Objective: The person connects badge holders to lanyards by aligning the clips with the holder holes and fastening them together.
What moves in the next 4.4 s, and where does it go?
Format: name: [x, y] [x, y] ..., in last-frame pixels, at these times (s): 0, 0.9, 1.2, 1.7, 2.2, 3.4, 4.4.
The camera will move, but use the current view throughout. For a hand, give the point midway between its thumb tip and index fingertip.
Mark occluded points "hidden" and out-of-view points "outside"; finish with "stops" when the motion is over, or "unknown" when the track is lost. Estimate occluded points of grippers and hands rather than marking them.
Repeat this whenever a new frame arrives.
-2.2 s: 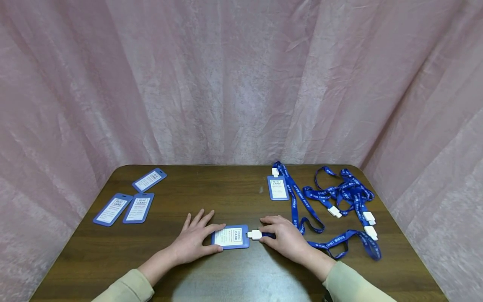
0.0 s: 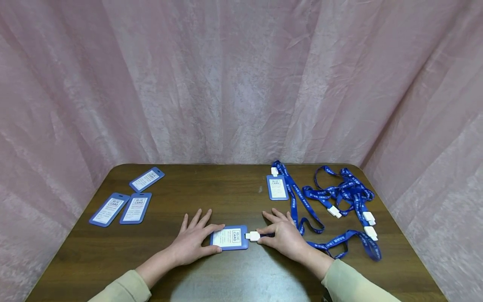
blue badge holder: [229, 237] [229, 238] [229, 238] [230, 237] [224, 236] [195, 216] [212, 209]
blue lanyard with white clip: [332, 243] [333, 243] [333, 243] [332, 243] [322, 242] [252, 229] [248, 218]
right hand: [256, 236] [255, 236] [255, 236] [255, 237] [260, 238] [265, 240] [256, 245]

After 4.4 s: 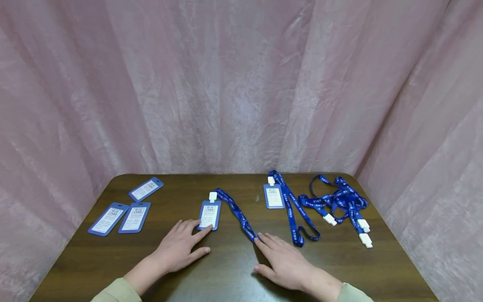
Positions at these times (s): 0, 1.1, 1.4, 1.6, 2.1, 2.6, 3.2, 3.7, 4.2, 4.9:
blue badge holder: [210, 216] [227, 204] [233, 198] [235, 195] [242, 196] stops
blue lanyard with white clip: [245, 225] [253, 213] [253, 207] [254, 205] [256, 205] [258, 209] [261, 214] stops
left hand: [208, 237] [228, 222] [234, 216] [237, 213] [243, 213] [244, 214] [247, 224] [273, 244] [306, 263] [322, 278]
right hand: [253, 252] [255, 242] [252, 234] stops

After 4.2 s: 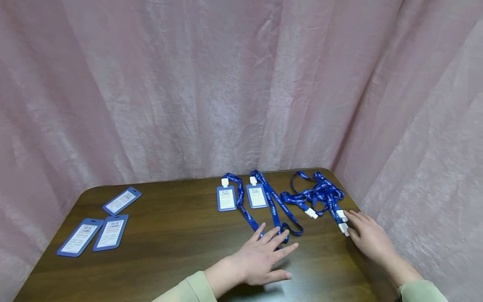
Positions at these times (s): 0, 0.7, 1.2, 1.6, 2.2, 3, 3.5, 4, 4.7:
blue lanyard with white clip: [331, 205] [331, 208] [329, 207] [328, 209] [327, 215] [327, 211] [355, 202] [344, 227] [330, 261]
left hand: [292, 258] [308, 271] [303, 269] [301, 268] [288, 261] unknown
right hand: [342, 219] [334, 232] [315, 233] [314, 232] [306, 248] [309, 226] [387, 172] unknown

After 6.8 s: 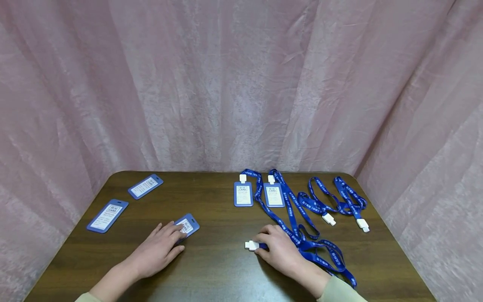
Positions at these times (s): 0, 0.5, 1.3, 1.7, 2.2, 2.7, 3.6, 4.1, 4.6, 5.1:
blue badge holder: [180, 230] [198, 241] [206, 250] [208, 250] [209, 252] [214, 253] [220, 253] [223, 253] hidden hidden
left hand: [184, 242] [198, 250] [202, 246] [202, 248] [203, 250] [209, 252] unknown

